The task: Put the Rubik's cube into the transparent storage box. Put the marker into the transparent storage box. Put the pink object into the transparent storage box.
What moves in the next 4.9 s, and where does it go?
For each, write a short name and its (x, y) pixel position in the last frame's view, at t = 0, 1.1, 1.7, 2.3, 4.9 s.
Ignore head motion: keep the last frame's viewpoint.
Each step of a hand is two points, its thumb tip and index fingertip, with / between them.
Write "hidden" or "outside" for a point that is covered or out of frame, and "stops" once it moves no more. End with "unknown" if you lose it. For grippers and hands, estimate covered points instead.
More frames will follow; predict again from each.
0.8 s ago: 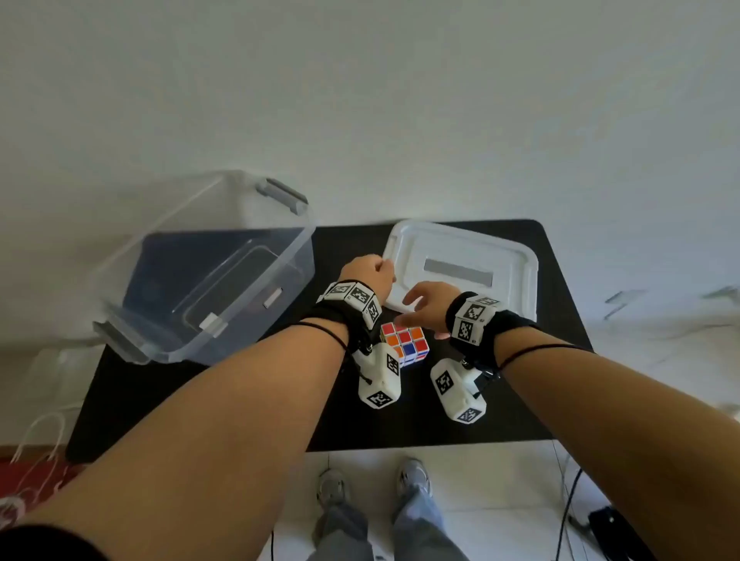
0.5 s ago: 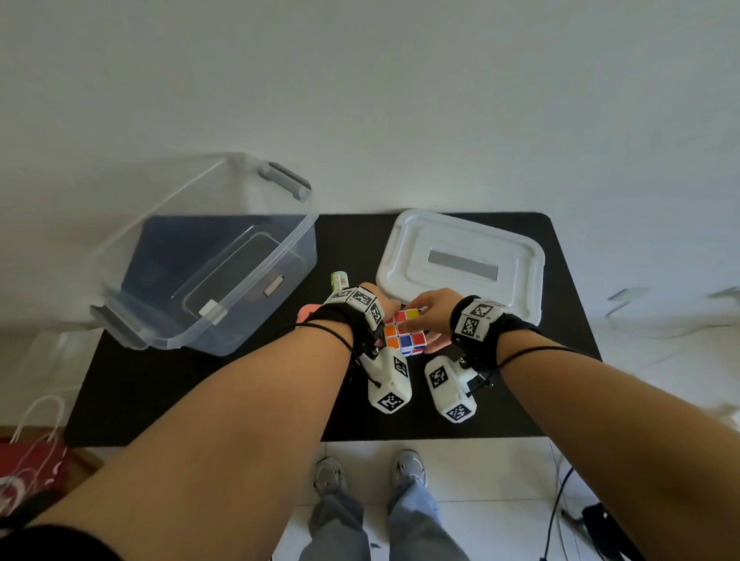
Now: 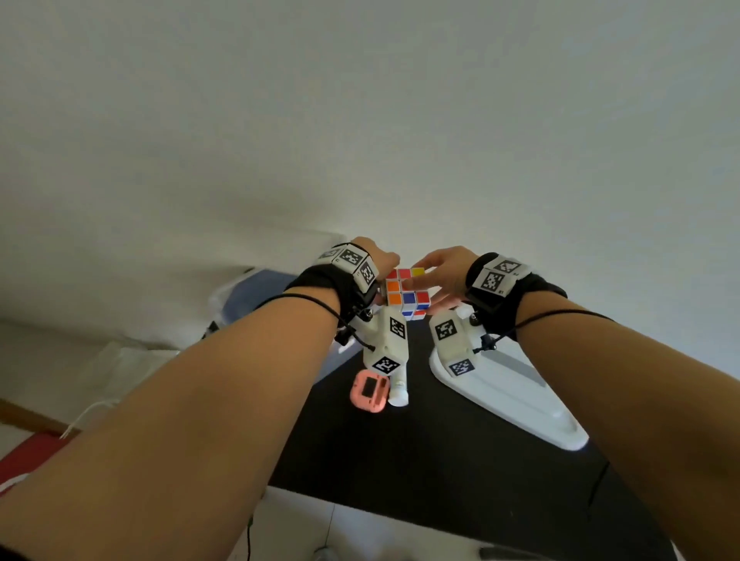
Rubik's cube: (407, 293) hidden (293, 344) stops
white marker: (398, 384) (398, 384) (406, 374) (374, 288) hidden
left hand: (397, 256)/(383, 267) (377, 288)/(384, 311) (403, 369)/(397, 376) (358, 282)/(362, 290) (398, 280)/(394, 275)
right hand: (403, 288)/(409, 276) (389, 299)/(394, 299) (408, 367)/(407, 372) (362, 284)/(368, 286) (438, 286)/(437, 288)

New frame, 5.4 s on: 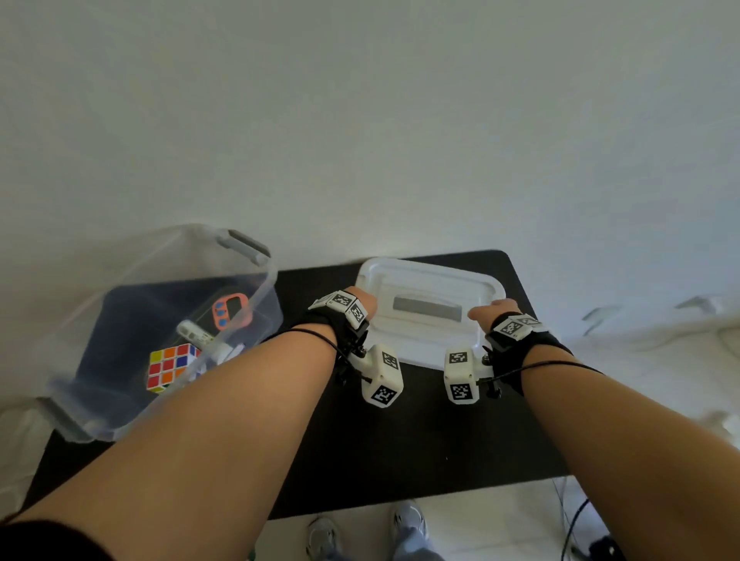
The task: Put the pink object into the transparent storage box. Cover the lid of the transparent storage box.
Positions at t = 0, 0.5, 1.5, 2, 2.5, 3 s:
white box lid with gray handle: (428, 310) (429, 321) (134, 303) (145, 317) (155, 313) (221, 290)
left hand: (357, 316)/(354, 318) (361, 349)/(350, 340) (64, 362)/(62, 383) (90, 379)/(62, 398) (93, 371)/(82, 379) (154, 331)/(152, 338)
right hand: (473, 315)/(493, 310) (478, 331)/(498, 330) (248, 244)/(254, 240) (254, 256)/(254, 251) (261, 265)/(288, 259) (333, 273)/(339, 277)

